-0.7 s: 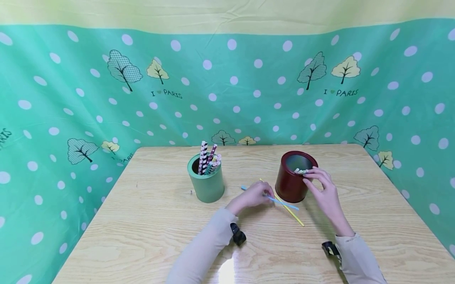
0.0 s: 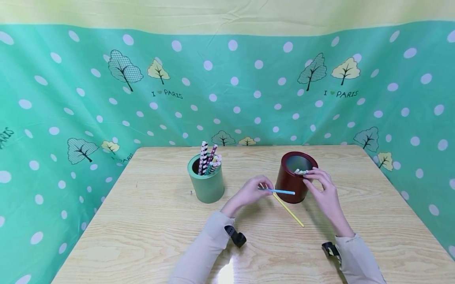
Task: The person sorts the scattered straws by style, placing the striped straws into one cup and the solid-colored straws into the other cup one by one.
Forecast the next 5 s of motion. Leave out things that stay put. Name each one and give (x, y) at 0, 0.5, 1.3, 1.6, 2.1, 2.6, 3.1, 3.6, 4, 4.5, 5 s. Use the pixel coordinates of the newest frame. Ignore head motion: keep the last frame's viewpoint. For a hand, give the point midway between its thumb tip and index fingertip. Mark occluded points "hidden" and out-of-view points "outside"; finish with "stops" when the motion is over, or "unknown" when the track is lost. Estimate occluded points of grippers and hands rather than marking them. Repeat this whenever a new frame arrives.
solid blue straw: (272, 191) (274, 175) (271, 160) (273, 157) (279, 157) (285, 159) (288, 163) (288, 164) (293, 170) stops
left hand: (271, 193) (270, 179) (270, 161) (271, 158) (278, 157) (284, 159) (287, 165) (287, 166) (283, 168) (276, 179) (276, 192)

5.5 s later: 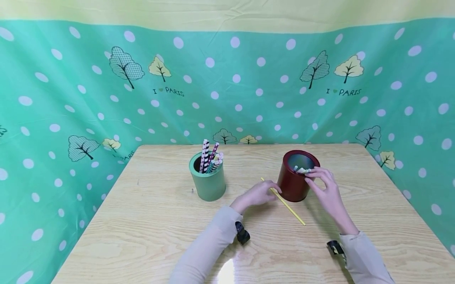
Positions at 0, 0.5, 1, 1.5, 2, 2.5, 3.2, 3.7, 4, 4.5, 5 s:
solid yellow straw: (283, 201) (282, 201) (281, 202) (275, 207) (274, 208) (274, 208) (274, 200) (276, 188) (278, 181) (279, 169) (277, 160)
left hand: (278, 197) (277, 199) (275, 201) (273, 207) (272, 212) (271, 212) (273, 203) (276, 191) (276, 184) (277, 174) (277, 163)

